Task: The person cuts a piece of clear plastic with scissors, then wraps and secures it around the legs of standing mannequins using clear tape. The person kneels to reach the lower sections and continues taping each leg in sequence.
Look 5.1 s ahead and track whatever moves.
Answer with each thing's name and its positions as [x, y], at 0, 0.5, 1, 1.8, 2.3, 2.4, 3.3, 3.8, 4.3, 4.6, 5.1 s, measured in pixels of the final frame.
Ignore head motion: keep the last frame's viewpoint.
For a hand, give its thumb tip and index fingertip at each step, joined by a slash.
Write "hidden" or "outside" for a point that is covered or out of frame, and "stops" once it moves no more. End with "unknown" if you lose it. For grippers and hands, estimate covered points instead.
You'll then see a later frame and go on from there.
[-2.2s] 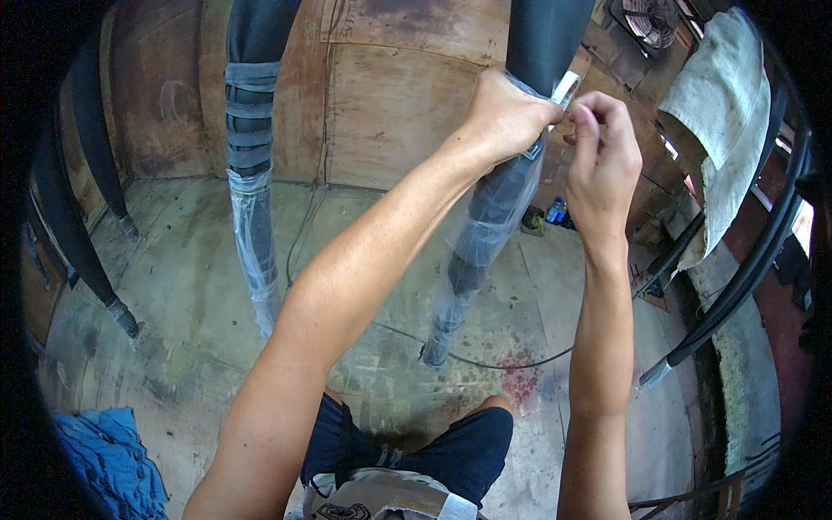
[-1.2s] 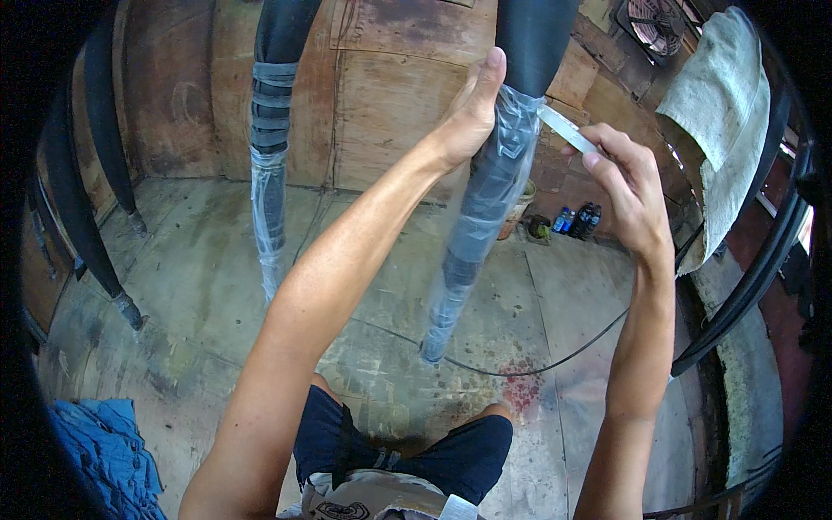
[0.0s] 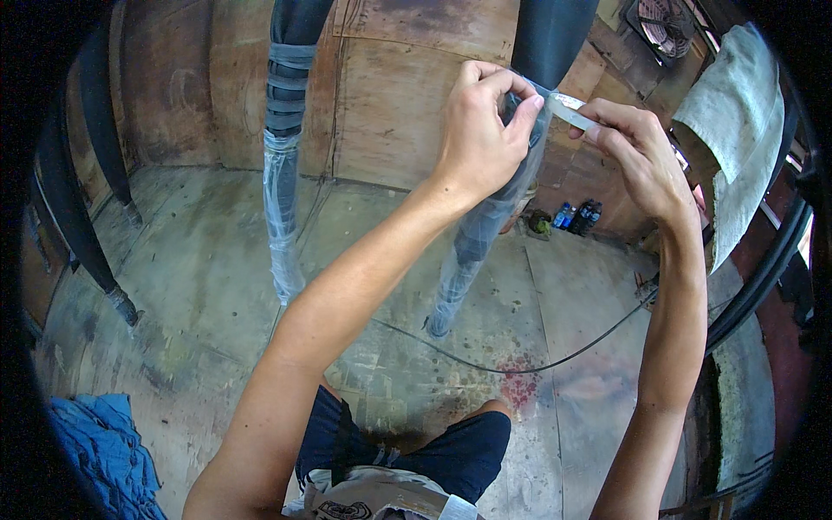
roll of clear tape: [573, 113] [568, 112] [574, 118] [518, 82] [545, 96] [551, 100] [610, 139] [486, 82] [495, 89] [492, 85] [527, 117]
black fabric leg with plastic sleeve: [511, 182] [514, 182] [503, 177] [537, 187] [544, 208] [538, 211] [507, 182] [519, 183] [536, 181] [539, 183] [521, 205]
left hand: [534, 99]/[528, 97] [529, 89]/[518, 95] [541, 85]/[544, 116] [581, 107]/[579, 120] [591, 119]/[578, 123] [592, 118]/[572, 125] [554, 124]/[543, 126] [504, 65]/[569, 113] [526, 64]/[571, 108] [559, 91]/[550, 93] [573, 143]/[559, 131]
right hand: [595, 130]/[580, 120] [577, 118]/[571, 112] [588, 116]/[587, 129] [586, 76]/[578, 68] [482, 67]/[497, 71] [476, 75]/[483, 77] [622, 147]/[629, 173] [524, 108]/[516, 85] [573, 72]/[570, 71] [497, 28]/[518, 31] [520, 132]/[549, 154]

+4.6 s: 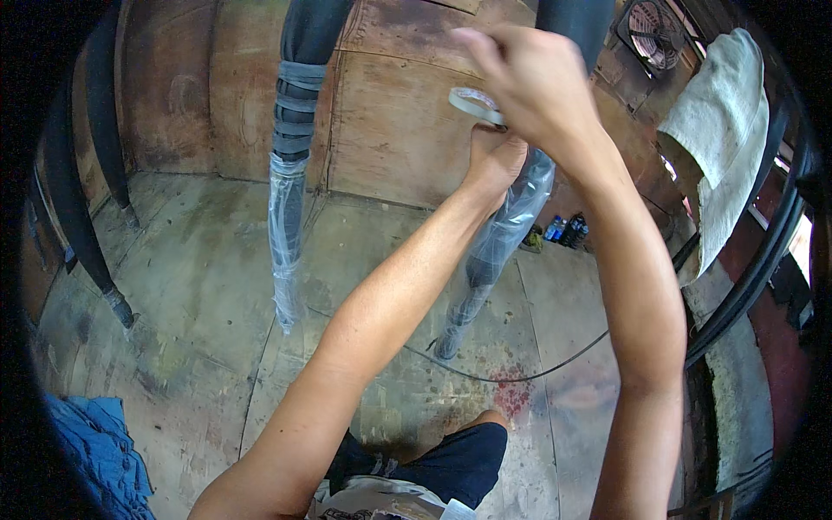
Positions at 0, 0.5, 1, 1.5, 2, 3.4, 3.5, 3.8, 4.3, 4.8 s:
roll of clear tape: [477, 105] [506, 138] [524, 116] [501, 92] [514, 117] [611, 212] [605, 228] [517, 247] [494, 279] [520, 300]
black fabric leg with plastic sleeve: [521, 198] [504, 220] [525, 221] [518, 204] [532, 215] [444, 240] [441, 237] [478, 209] [491, 204] [470, 206]
left hand: [540, 110]/[533, 111] [554, 160]/[541, 147] [573, 165]/[566, 172] [513, 100]/[550, 137] [536, 121]/[527, 142] [510, 157]/[495, 163] [505, 164]/[489, 165] [491, 250]/[481, 223] [494, 278]/[488, 253] [472, 293]/[459, 264]
right hand: [480, 53]/[501, 54] [499, 153]/[528, 171] [551, 135]/[545, 143] [536, 134]/[525, 129] [460, 73]/[484, 72] [587, 177]/[577, 182] [594, 211]/[582, 210] [518, 261]/[506, 253] [474, 280]/[470, 277] [506, 325]/[499, 296]

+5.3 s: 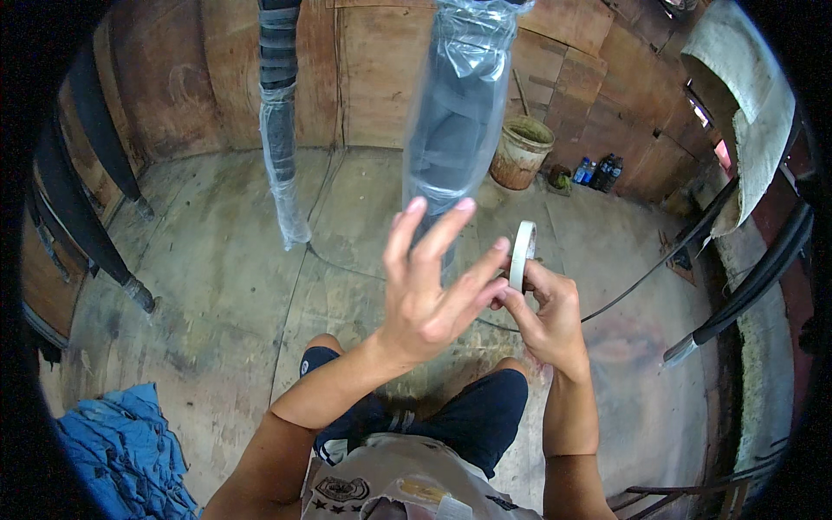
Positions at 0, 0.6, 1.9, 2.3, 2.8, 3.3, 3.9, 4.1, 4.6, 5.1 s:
roll of clear tape: [523, 256] [534, 264] [537, 265] [512, 210] [522, 210] [403, 172] [431, 171] [441, 171] [523, 176] [420, 164]
black fabric leg with plastic sleeve: [455, 123] [455, 123] [455, 123] [489, 137] [478, 131] [472, 121] [527, 110] [515, 108] [499, 112] [510, 118]
left hand: [491, 279]/[486, 239] [503, 278]/[495, 268] [446, 273]/[437, 268] [477, 215]/[431, 166] [483, 230]/[480, 201] [472, 233]/[477, 201] [534, 189]/[514, 191] [526, 178]/[504, 177] [494, 214]/[485, 204] [446, 145]/[470, 167]
right hand: [498, 290]/[495, 269] [499, 301]/[509, 290] [517, 286]/[546, 289] [486, 228]/[512, 237] [534, 232]/[541, 231] [444, 183]/[430, 159] [405, 140]/[436, 153] [398, 195]/[411, 201] [525, 192]/[531, 195] [505, 136]/[514, 115]

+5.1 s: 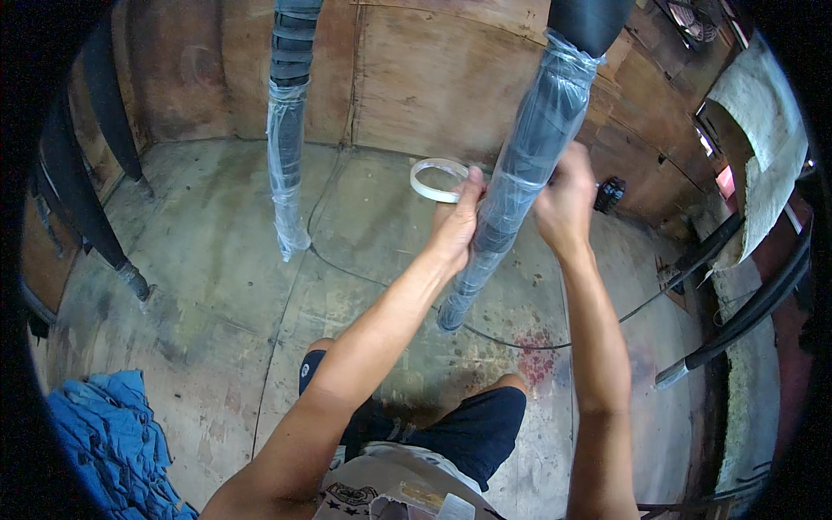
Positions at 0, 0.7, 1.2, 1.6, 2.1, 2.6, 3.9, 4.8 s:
roll of clear tape: [441, 179] [553, 229] [484, 184] [484, 174] [560, 228] [564, 212] outside [527, 358]
clear plastic bag: hidden hidden hidden hidden hidden hidden outside [497, 390]
black fabric leg with plastic sleeve: [536, 143] [544, 139] [549, 144] [553, 120] [550, 132] [556, 127] [455, 199] [506, 198]
left hand: [470, 164]/[490, 187] [534, 220]/[523, 195] [485, 173]/[530, 209] [509, 205]/[493, 185] [528, 223]/[504, 183] [535, 219]/[526, 205] [442, 141]/[437, 133] [431, 294]/[430, 328]
right hand: [529, 161]/[541, 141] [528, 263]/[535, 252] [521, 201]/[509, 185] [491, 163]/[502, 176] [536, 242]/[547, 251] [537, 233]/[541, 234] outside [523, 368]/[525, 364]

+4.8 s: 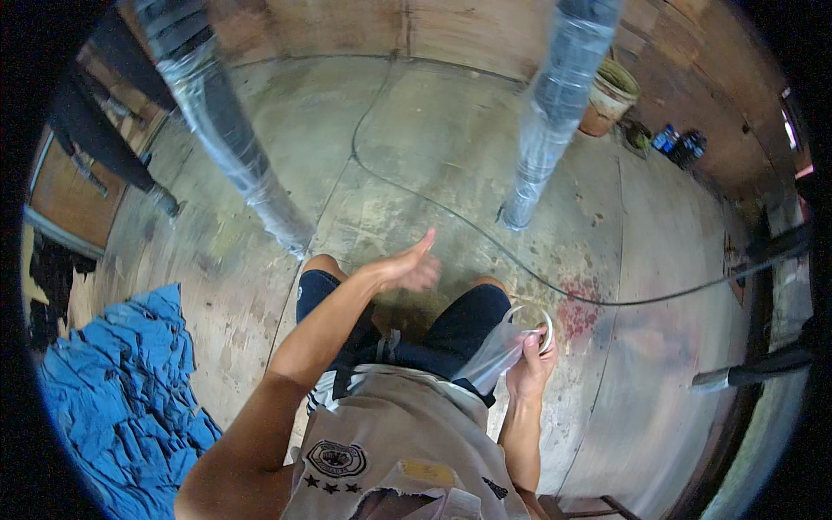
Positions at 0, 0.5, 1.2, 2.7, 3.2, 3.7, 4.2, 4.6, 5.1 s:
roll of clear tape: [530, 329] [515, 285] [396, 291] stops
clear plastic bag: [494, 356] [447, 290] [345, 257] [341, 247] [335, 270] [327, 274] [334, 304] [342, 289] [319, 260]
left hand: [431, 226]/[436, 265] [395, 263]/[405, 266] [342, 263]/[339, 256] [333, 238]/[335, 244] [329, 236]/[329, 242] [327, 261]/[330, 247] [320, 294]/[322, 284] [322, 277]/[325, 274] [291, 259]/[293, 257]
right hand: [530, 336]/[535, 329] [497, 278]/[498, 272] [379, 255]/[375, 266] [348, 249]/[338, 237] [342, 249]/[343, 238] [346, 250]/[344, 242] [352, 277]/[361, 268] [345, 258]/[347, 247] [335, 236]/[344, 232]

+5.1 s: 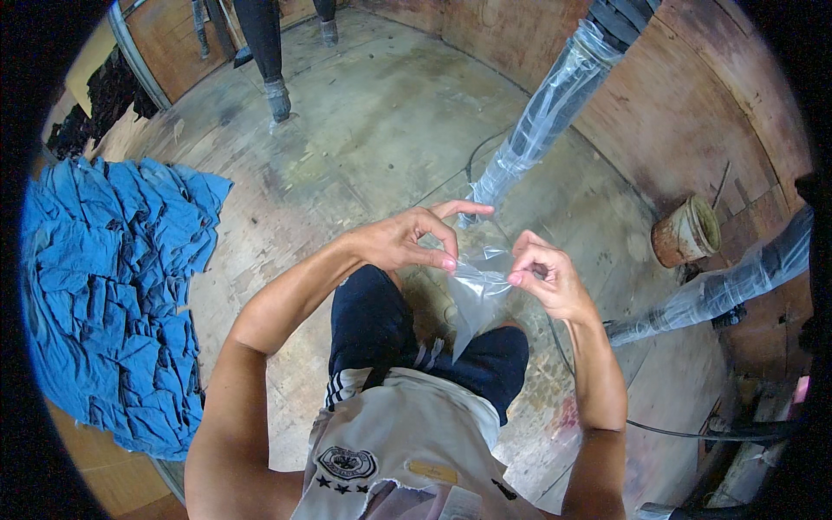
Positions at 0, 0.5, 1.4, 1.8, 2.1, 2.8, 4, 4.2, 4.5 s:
clear plastic bag: [478, 294] [458, 240] [458, 224] [444, 251] [446, 258] [424, 296] [542, 124] [559, 96] [536, 100]
left hand: [453, 277]/[453, 274] [439, 227]/[440, 220] [432, 208]/[439, 203] [439, 232]/[448, 226] [428, 245]/[443, 235] [400, 264]/[411, 254] [542, 16]/[536, 1] outside outside
right hand: [503, 280]/[512, 280] [479, 243]/[484, 240] [482, 226]/[480, 222] [482, 248]/[479, 247] [478, 258]/[476, 257] [466, 269]/[463, 269] [637, 68]/[627, 62] [658, 23]/[648, 18] [632, 20]/[629, 14]

